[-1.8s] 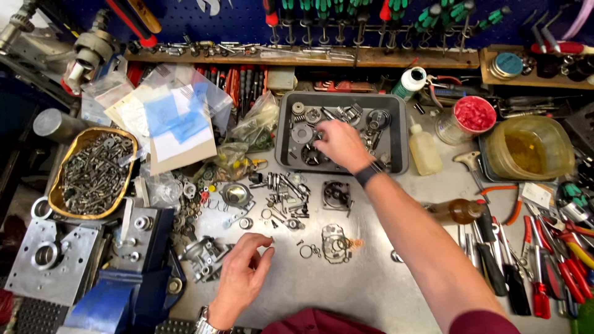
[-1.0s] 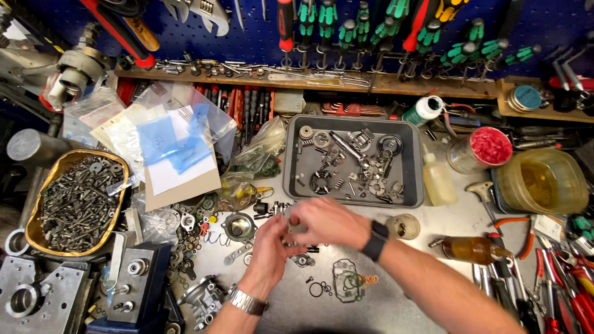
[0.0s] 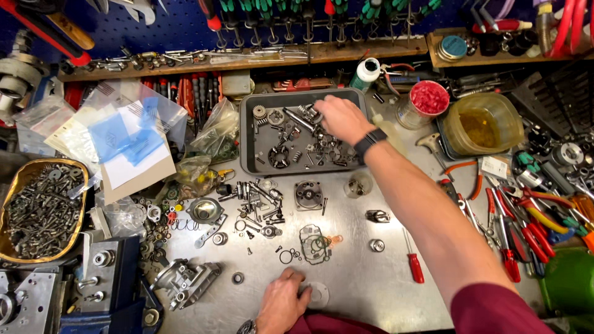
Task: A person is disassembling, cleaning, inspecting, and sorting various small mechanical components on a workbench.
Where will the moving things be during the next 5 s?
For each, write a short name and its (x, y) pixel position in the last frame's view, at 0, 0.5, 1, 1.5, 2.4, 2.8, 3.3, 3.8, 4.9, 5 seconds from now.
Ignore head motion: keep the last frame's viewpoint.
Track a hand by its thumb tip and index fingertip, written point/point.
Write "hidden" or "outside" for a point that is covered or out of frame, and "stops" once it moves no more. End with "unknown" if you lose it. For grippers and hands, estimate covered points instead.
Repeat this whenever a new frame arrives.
small metal lever assembly: (313, 113) (307, 114) (308, 114) (305, 115) (293, 138) (303, 135) (282, 162) (281, 165) stops
left hand: (309, 290)/(302, 285) (291, 278)/(290, 270) (293, 270)/(293, 265) (280, 164)/(283, 161) (283, 143)/(282, 131) (271, 166)/(264, 157) (284, 166)/(277, 155) (283, 168)/(278, 152) stops
right hand: (329, 114)/(323, 118) (320, 113)/(317, 108) (309, 111)/(307, 111) (310, 121)/(301, 108) (305, 122)/(310, 136) (300, 125)/(305, 137) (289, 161)/(283, 168) (290, 158)/(278, 156) (288, 168)/(284, 153) (289, 166)/(285, 152)

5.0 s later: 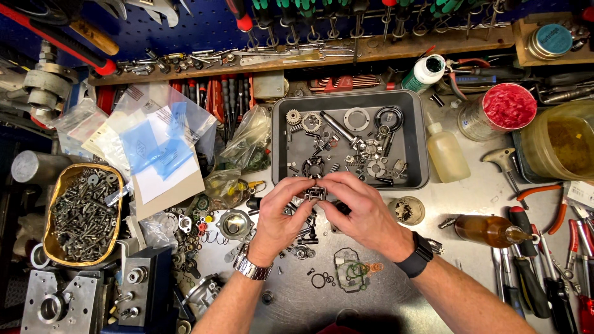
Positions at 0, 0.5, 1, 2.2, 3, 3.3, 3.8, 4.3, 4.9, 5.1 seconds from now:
small metal lever assembly: (316, 193) hidden hidden (296, 164) stops
thick steel ring: (356, 119) (353, 120) (353, 123) outside outside outside (555, 157) (572, 140) outside (549, 205)
left hand: (315, 197)/(314, 182) (296, 154)/(290, 145) (293, 156)/(296, 157) outside/(327, 317) outside outside (332, 309)/(330, 280) (327, 315)/(321, 288) outside/(345, 320) (384, 324)/(391, 305)
right hand: (324, 200)/(319, 184) (363, 113)/(364, 109) (357, 111)/(361, 107) outside outside outside (556, 149)/(556, 155) (567, 149)/(584, 136) outside (569, 208)/(569, 213)

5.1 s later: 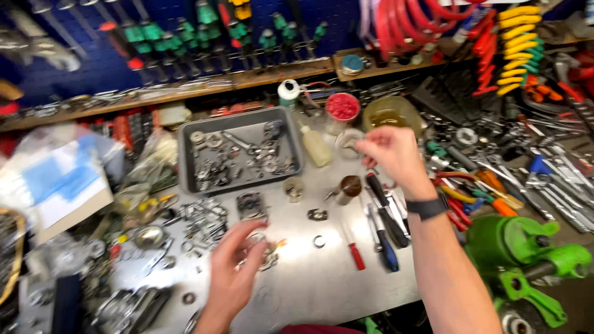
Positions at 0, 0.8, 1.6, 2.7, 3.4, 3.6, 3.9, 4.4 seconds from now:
thick steel ring: (350, 144) (262, 246) (303, 260) (283, 263) (226, 307) (225, 309) (218, 308) (218, 308)
left hand: (259, 241)/(264, 227) (273, 267)/(266, 256) (303, 286)/(298, 281) (285, 288)/(281, 284) (221, 303)/(221, 296) (219, 306)/(218, 300) (214, 306)/(211, 311) (206, 310)/(202, 306)
right hand: (357, 141)/(361, 146) (261, 260)/(261, 232) (305, 265)/(301, 237) (281, 283)/(286, 244) (235, 222)/(233, 208) (227, 152)/(223, 157) (224, 134)/(217, 134) (222, 135)/(217, 130)

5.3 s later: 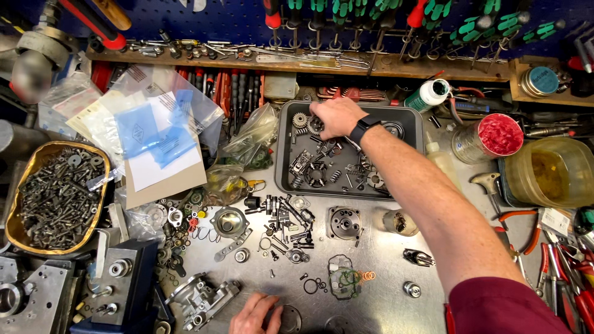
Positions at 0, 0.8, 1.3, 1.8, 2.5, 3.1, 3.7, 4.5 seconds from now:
thin toothed metal ring: (316, 124) (267, 300) (254, 312) hidden hidden hidden hidden (262, 312)
slotted steel rotor: (376, 180) (374, 175) (373, 173) (379, 243) outside outside outside outside
left hand: (281, 306)/(277, 297) (262, 305)/(263, 293) (252, 321)/(240, 308) (286, 320)/(275, 304) outside/(393, 319) outside outside outside
right hand: (324, 136)/(319, 116) (384, 176)/(379, 185) (368, 182)/(383, 167) (378, 254)/(383, 235) outside/(411, 328) outside outside outside

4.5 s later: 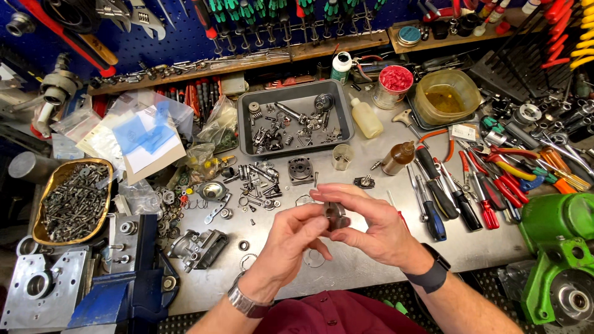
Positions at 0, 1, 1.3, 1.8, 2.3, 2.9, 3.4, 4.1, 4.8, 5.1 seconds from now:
slotted steel rotor: (334, 214) (338, 244) (343, 237) (339, 234) stops
left hand: (323, 219)/(333, 212) (305, 224)/(304, 219) (258, 159)/(257, 157) (260, 149)/(258, 147) (257, 143)/(260, 138) (243, 143)/(243, 140) (252, 139)/(251, 140) (257, 147)/(258, 149) (250, 154)/(249, 150) (205, 144)/(238, 137)
right hand: (330, 237)/(321, 198) (336, 245)/(334, 235) (343, 235)/(341, 229) (290, 113)/(293, 114) (266, 114)/(265, 111) (251, 131)/(255, 129) (254, 122)/(259, 120) (291, 104)/(289, 103) (253, 134)/(247, 132) (249, 125)/(246, 122)

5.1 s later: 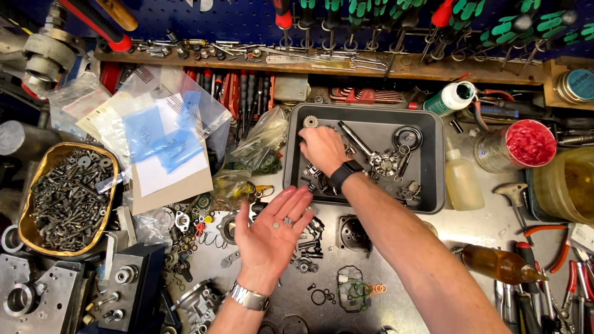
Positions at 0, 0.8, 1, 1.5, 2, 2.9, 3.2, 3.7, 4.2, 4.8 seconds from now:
flat steel washer: hidden hidden hidden (348, 138) (354, 135) (394, 161) (417, 305) outside stops
tiny square metal vane: (276, 225) (279, 256) (282, 267) (275, 267) (272, 268) (274, 287) (307, 323) hidden hidden (406, 319)
tiny square metal vane: hidden hidden (300, 250) (293, 251) (289, 252) (298, 262) (337, 299) hidden hidden hidden
left hand: (248, 197)/(294, 188) (252, 224)/(296, 222) (260, 236)/(304, 234) (253, 239)/(295, 235) (250, 240)/(292, 234) (227, 257)/(297, 238) (253, 277)/(341, 274) outside (399, 318)/(399, 320) (342, 235)/(345, 226)
right hand: (303, 143)/(299, 137) (304, 234)/(308, 236) (363, 158)/(351, 170) (366, 128)/(362, 123) (359, 132)/(361, 127) (397, 173)/(391, 172) (428, 313)/(425, 306) outside outside outside/(462, 328)

